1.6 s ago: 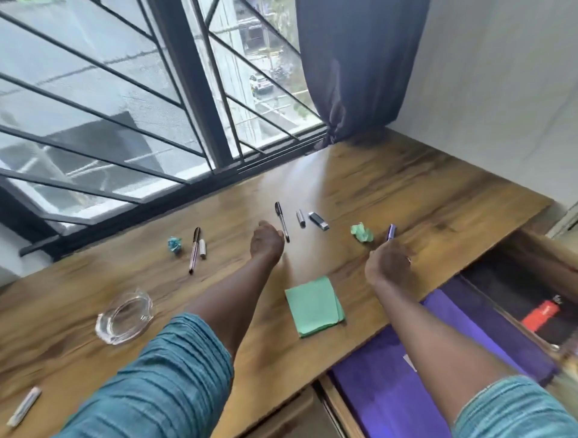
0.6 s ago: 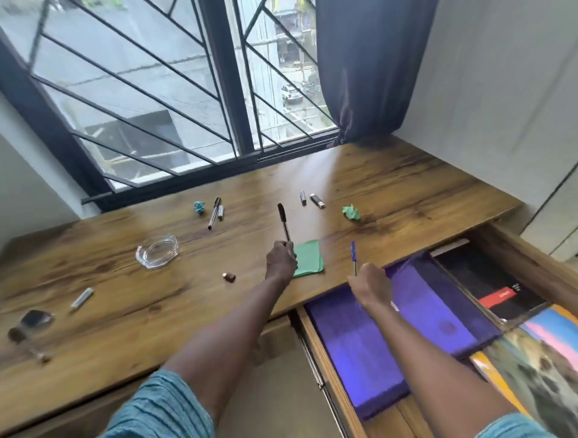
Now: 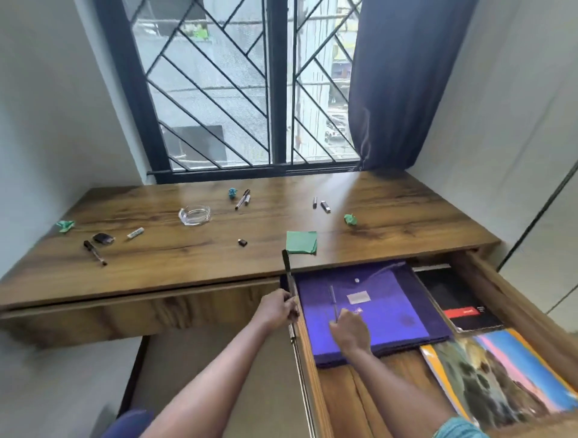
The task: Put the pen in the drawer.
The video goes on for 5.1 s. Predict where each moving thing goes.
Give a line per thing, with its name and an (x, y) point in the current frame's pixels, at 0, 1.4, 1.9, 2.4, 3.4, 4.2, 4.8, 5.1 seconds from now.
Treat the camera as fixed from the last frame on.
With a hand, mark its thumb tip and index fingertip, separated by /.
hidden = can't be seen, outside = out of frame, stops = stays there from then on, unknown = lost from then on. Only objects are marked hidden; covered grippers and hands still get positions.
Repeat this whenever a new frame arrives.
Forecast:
blue pen: (336, 309) (467, 374) (469, 371) (473, 367) stops
black-capped pen: (289, 280) (451, 391) (459, 394) (474, 372) stops
black-capped pen: (95, 253) (95, 253) (95, 253) (95, 253) (95, 253) (86, 237) (136, 207) (144, 205)
left hand: (294, 298)/(296, 307) (405, 394)/(423, 406) (405, 393)/(411, 402) (362, 367)/(355, 368) (102, 295)/(102, 300) (93, 244)/(87, 251) (144, 212)/(140, 216) (150, 211)/(147, 215)
right hand: (337, 319)/(343, 320) (448, 386)/(437, 399) (450, 383)/(437, 391) (377, 356)/(369, 356) (181, 279)/(178, 286) (223, 204)/(222, 205) (231, 203)/(231, 203) (233, 204)/(233, 203)

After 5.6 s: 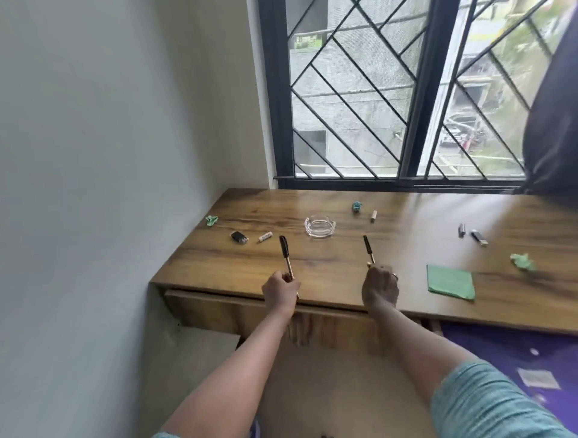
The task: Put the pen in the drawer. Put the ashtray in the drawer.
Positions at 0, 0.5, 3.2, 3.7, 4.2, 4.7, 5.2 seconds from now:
black-capped pen: (288, 264) (443, 386) (519, 410) (519, 410) hidden hidden hidden
black-capped pen: (371, 256) (478, 352) (499, 395) (499, 395) hidden hidden hidden
wooden drawer with folder and notebooks: (515, 370) (515, 370) (543, 405) (534, 382) (527, 362) (516, 356) (501, 353)
left hand: (297, 280)/(294, 280) (463, 395)/(450, 387) outside unknown
right hand: (383, 277)/(380, 272) (522, 403)/(519, 392) unknown

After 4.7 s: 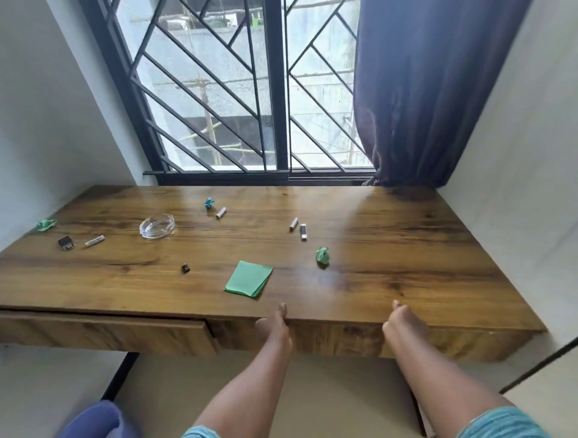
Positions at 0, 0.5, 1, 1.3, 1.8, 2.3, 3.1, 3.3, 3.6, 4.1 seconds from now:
wooden drawer with folder and notebooks: (348, 339) (327, 337) (305, 335) stops
white battery: (294, 223) (294, 223) (294, 223) (294, 223) hidden hidden (159, 203) (155, 212) hidden hidden

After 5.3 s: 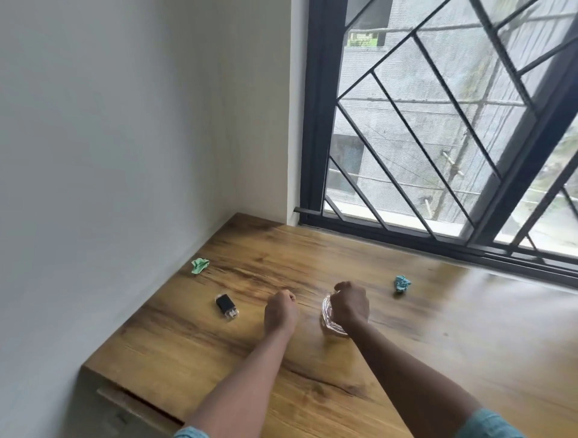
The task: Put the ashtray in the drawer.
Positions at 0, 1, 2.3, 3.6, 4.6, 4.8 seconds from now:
plain wooden drawer: (140, 415) (140, 415) outside outside outside outside
left hand: (287, 300)/(294, 302) (280, 346)/(284, 345) outside outside (283, 384)/(278, 375) (308, 335)/(306, 328)
right hand: (342, 297)/(335, 291) (345, 354)/(337, 346) outside outside (316, 417)/(337, 397) (316, 358)/(358, 329)

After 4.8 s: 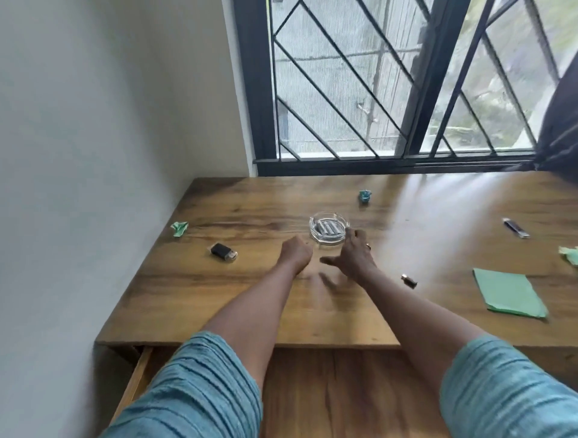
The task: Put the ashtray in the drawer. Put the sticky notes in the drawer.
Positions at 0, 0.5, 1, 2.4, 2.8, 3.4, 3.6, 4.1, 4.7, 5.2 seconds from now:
clear glass ashtray: (329, 228) (325, 227) (352, 274) outside outside hidden hidden hidden hidden hidden
slim black USB stick: (516, 228) (516, 228) (516, 228) (516, 228) (516, 228) (516, 228) (516, 228) (514, 223) (479, 228) (364, 277)
left hand: (308, 244)/(303, 242) (315, 231)/(315, 232) (338, 263)/(339, 272) outside outside (550, 361)/(529, 357) (554, 332)/(533, 326) (507, 287)/(495, 281) (428, 277)/(417, 280) (239, 269)/(214, 271)
right hand: (319, 261)/(345, 230) (309, 236)/(342, 211) (338, 297)/(360, 256) outside outside outside/(574, 368) outside/(575, 307) (524, 235)/(503, 229) (496, 242)/(486, 236) (372, 302)/(368, 299)

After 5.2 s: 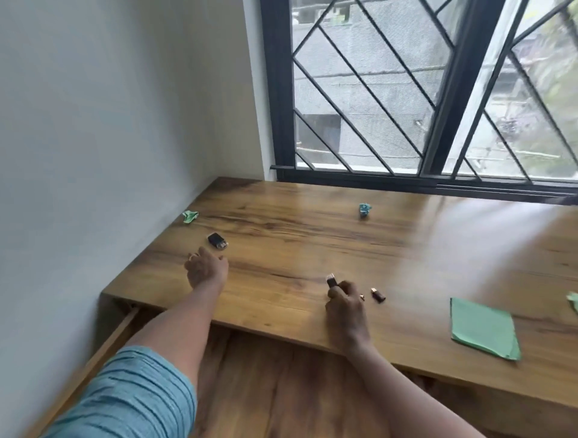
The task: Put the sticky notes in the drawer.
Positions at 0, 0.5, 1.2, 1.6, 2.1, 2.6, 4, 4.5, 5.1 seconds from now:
slim black USB stick: (332, 284) (331, 283) (291, 393) outside outside outside outside outside hidden
wide black USB adapter: (218, 241) (219, 280) (222, 369) outside outside outside stops
left hand: (221, 256)/(201, 254) (228, 241)/(214, 242) (222, 393)/(218, 380) outside outside outside (233, 373)/(239, 362) outside outside/(189, 428)
right hand: (334, 308)/(330, 305) (331, 308)/(323, 288) (285, 426)/(287, 378) outside outside outside (264, 382)/(261, 376) outside outside

